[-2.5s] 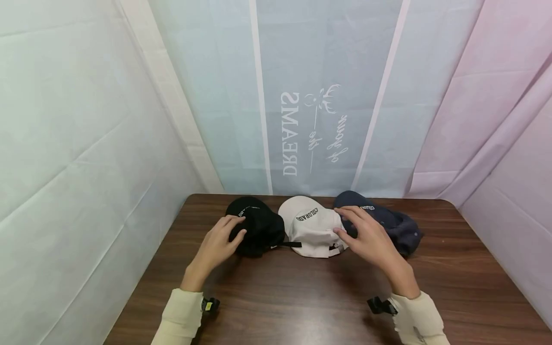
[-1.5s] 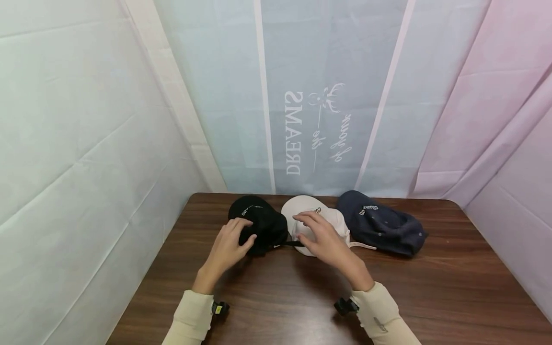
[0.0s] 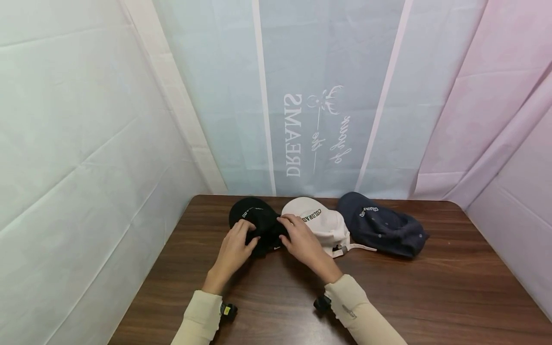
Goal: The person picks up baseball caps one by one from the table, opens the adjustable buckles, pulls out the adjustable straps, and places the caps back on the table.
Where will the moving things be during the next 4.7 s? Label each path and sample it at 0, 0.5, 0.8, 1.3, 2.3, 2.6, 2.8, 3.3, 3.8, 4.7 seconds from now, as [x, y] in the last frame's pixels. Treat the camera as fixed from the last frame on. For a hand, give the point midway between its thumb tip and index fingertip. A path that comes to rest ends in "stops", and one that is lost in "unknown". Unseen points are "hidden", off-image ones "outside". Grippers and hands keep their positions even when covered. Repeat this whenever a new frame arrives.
left hand: [260, 236] [260, 236] [260, 234] [256, 231] [253, 221] [255, 224] [266, 232] [283, 243] [282, 243] [273, 236]
right hand: [282, 228] [284, 229] [284, 229] [285, 229] [286, 223] [287, 221] [288, 219] [292, 213] [293, 214] [297, 220]

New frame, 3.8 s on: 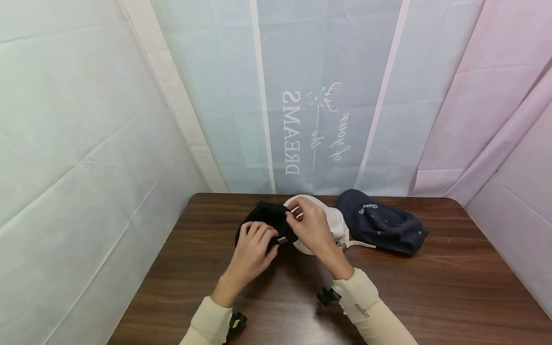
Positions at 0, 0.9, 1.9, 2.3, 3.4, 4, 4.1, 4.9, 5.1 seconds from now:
black baseball cap: [267, 224] [266, 220] [271, 219] [276, 226] [287, 260] [287, 261] [288, 262] [292, 267] [292, 267]
left hand: [281, 241] [272, 234] [271, 225] [273, 222] [277, 221] [279, 221] [280, 221] [293, 222] [293, 222]
right hand: [292, 212] [296, 218] [291, 225] [294, 224] [302, 218] [302, 219] [300, 216] [300, 221] [298, 223]

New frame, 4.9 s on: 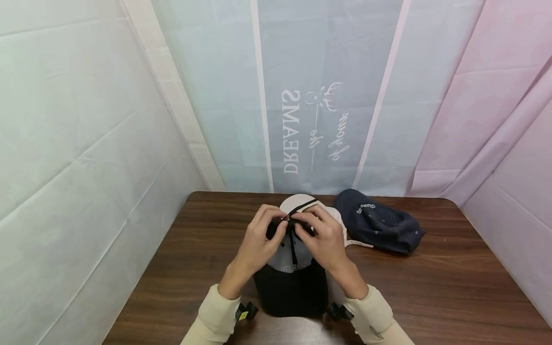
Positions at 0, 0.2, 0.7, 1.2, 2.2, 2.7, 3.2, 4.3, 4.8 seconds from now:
black baseball cap: [291, 266] [291, 266] [290, 268] [289, 268] [298, 269] [299, 272] [300, 271] [298, 275] [296, 275]
right hand: [298, 220] [297, 222] [295, 225] [294, 230] [302, 233] stops

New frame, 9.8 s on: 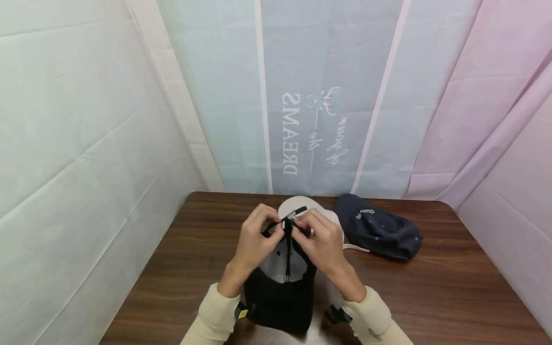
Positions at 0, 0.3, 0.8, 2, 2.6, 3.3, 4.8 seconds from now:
left hand: [283, 224] [282, 225] [280, 224] [275, 223] [270, 222] [273, 227] [282, 225]
right hand: [302, 228] [304, 228] [306, 227] [309, 222] [313, 218] [312, 217] [301, 224]

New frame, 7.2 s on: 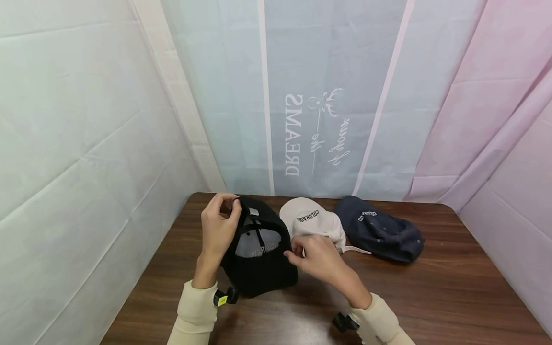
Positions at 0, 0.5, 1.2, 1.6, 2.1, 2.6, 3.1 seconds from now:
black baseball cap: [260, 246] [260, 241] [258, 224] [256, 215] [254, 209] [254, 209] [252, 214]
left hand: [241, 201] [241, 200] [235, 201] [232, 202] [228, 201] [231, 205] [237, 217]
right hand: [295, 258] [296, 252] [290, 239] [290, 230] [290, 222] [289, 216] [287, 217]

